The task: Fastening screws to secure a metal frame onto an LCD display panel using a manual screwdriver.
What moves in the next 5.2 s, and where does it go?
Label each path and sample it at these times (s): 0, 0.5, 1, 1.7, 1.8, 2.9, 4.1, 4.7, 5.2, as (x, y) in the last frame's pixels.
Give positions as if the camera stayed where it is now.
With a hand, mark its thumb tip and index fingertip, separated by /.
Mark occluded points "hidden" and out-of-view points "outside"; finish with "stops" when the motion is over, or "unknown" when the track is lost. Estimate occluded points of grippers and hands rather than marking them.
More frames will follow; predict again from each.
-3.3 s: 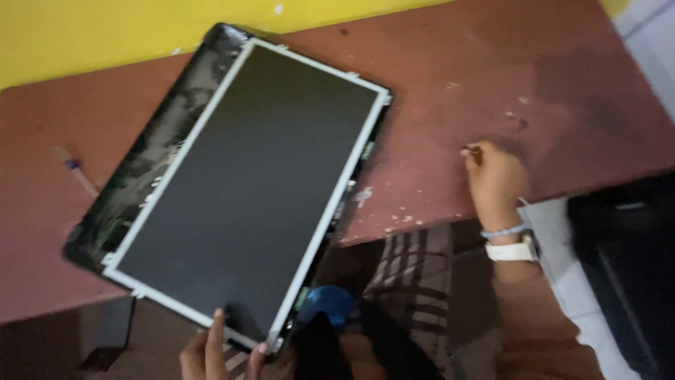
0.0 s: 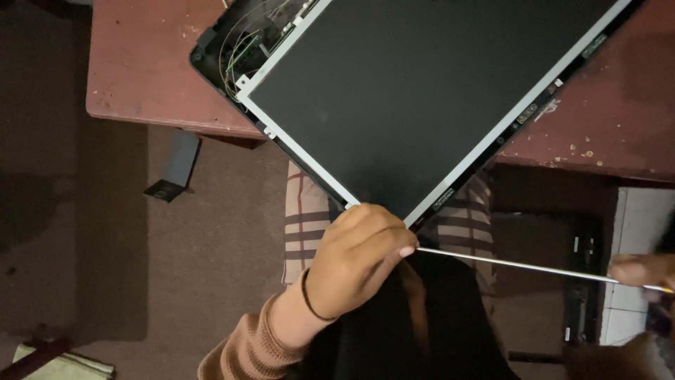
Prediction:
LCD panel with metal frame in black casing: (430, 58) (437, 72) (442, 70) (449, 66) (445, 68) (435, 68) (438, 40) (401, 85) (377, 39)
long orange-handled screwdriver: hidden (559, 277) (556, 288) (478, 261) (477, 264) (485, 269) (426, 309) (584, 185) outside
left hand: (407, 240)/(411, 249) (401, 240)/(411, 237) (402, 240)/(418, 237) (424, 255)/(432, 239) (427, 253)/(425, 241) (428, 254)/(424, 238) (327, 137)/(323, 118) (295, 160)/(235, 117) (300, 129)/(248, 115)

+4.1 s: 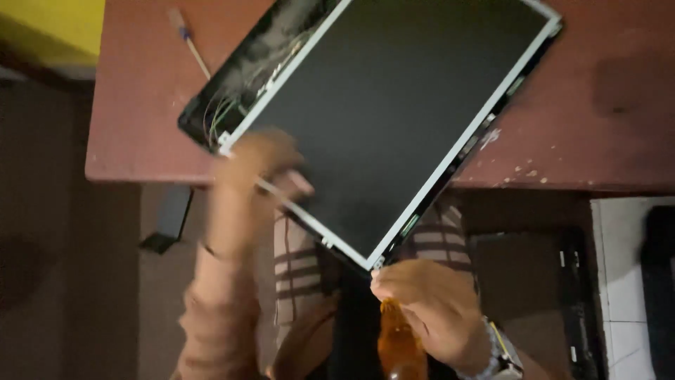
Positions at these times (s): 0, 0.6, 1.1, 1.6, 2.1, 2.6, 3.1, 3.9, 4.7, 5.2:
LCD panel with metal frame in black casing: (380, 93) (357, 131) (327, 98) (351, 70) (349, 73) (351, 75) (359, 70) (387, 52) stops
long orange-handled screwdriver: (394, 319) (523, 197) (619, 143) outside outside outside outside outside outside outside
tiny dark screw: hidden hidden hidden (629, 106) (629, 106) (626, 110) (646, 111) (475, 153) (472, 211) (472, 227)
left hand: (300, 177)/(294, 162) (277, 200)/(221, 168) (279, 172)/(233, 165) (290, 129)/(251, 120) (284, 135)/(252, 122) (286, 135)/(248, 124) (280, 134)/(255, 130) (456, 151)/(472, 130) (467, 210)/(473, 213) (484, 226)/(487, 227)
right hand: (382, 300)/(380, 287) (528, 222)/(507, 220) (621, 165)/(590, 177) outside outside outside outside outside/(663, 142) outside (632, 291)/(628, 303)

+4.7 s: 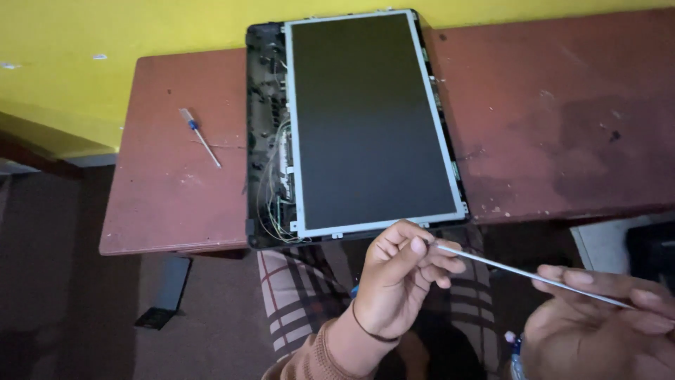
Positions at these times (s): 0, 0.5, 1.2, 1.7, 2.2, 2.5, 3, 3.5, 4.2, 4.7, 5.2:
long orange-handled screwdriver: (622, 304) (631, 325) (618, 305) (507, 202) (482, 197) (479, 198) (477, 207) (470, 188) (463, 199) (462, 210) (459, 199)
tiny dark screw: (430, 243) (436, 258) (441, 243) hidden hidden hidden hidden hidden hidden hidden hidden
left hand: (423, 241)/(429, 244) (436, 253)/(440, 253) (440, 236)/(444, 233) (410, 235)/(428, 227) (406, 234)/(426, 222) (408, 232)/(426, 222) (429, 229)/(432, 230) (432, 219)/(436, 219) (431, 222)/(431, 215) (427, 220)/(432, 221) (432, 227)/(432, 218)
right hand: (668, 320)/(640, 285) (578, 299)/(571, 309) (659, 314)/(617, 283) (476, 206)/(488, 211) (453, 205)/(464, 206) (453, 207)/(460, 206) (446, 209)/(441, 206) (437, 202)/(432, 189) (435, 205)/(442, 204) (427, 218)/(441, 207) unknown

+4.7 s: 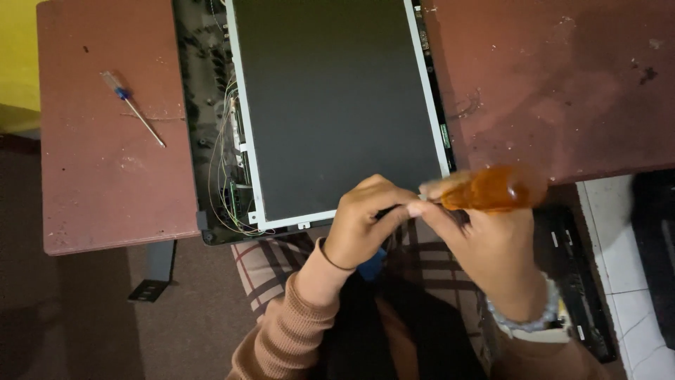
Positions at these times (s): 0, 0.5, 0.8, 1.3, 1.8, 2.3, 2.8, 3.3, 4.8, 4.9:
long orange-handled screwdriver: (460, 196) (456, 190) (453, 185) (433, 191) outside (575, 98) (566, 99) (572, 101) (403, 254) (417, 255)
left hand: (416, 207)/(421, 207) (422, 215)/(422, 203) (414, 205)/(421, 207) (414, 205)/(412, 216) (416, 205)/(421, 187) (421, 202)/(425, 198) (362, 242)/(372, 241) (322, 262)/(334, 257) (341, 323)/(341, 318) (338, 324)/(340, 318)

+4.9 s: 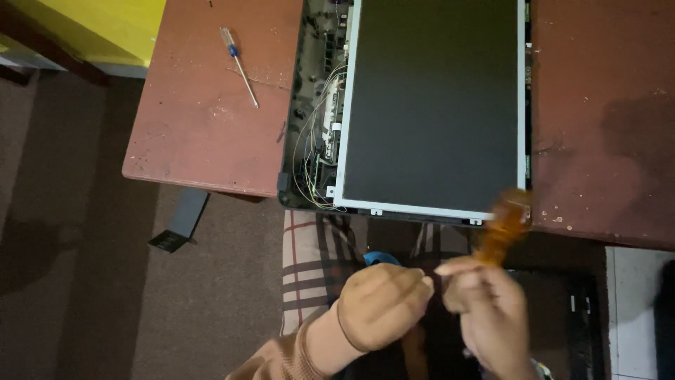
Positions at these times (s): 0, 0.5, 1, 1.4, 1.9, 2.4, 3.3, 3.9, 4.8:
long orange-handled screwdriver: (490, 254) (580, 333) (598, 334) (606, 341) (602, 303) (439, 187) (443, 183) (440, 183) (422, 184)
tiny dark screw: hidden hidden (419, 275) (423, 277) (412, 243) hidden hidden hidden hidden
left hand: (425, 289)/(426, 284) (404, 246)/(415, 264) (412, 264)/(423, 278) (414, 269)/(427, 283) (405, 242)/(413, 246) (362, 208)/(380, 203) (361, 206)/(382, 201) (363, 210)/(381, 203) (387, 206)/(386, 203)
right hand: (468, 284)/(456, 281) (607, 346)/(541, 306) (612, 354)/(572, 320) (619, 365)/(581, 329) (531, 290)/(503, 266) (410, 197)/(390, 197) (413, 190)/(393, 191) (411, 189)/(393, 192) (389, 189)/(387, 193)

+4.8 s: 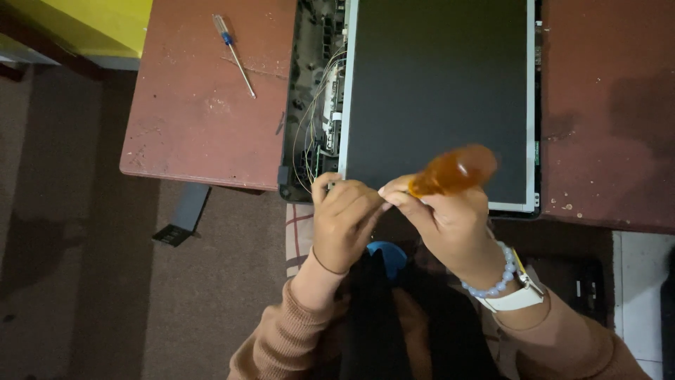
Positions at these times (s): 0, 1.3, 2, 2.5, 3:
long orange-handled screwdriver: (424, 184) (412, 173) (412, 170) (395, 177) (421, 157)
right hand: (390, 190)/(388, 194) (390, 192)/(391, 185) (390, 195)/(381, 179) (377, 188)/(377, 190) (494, 157)/(481, 73)

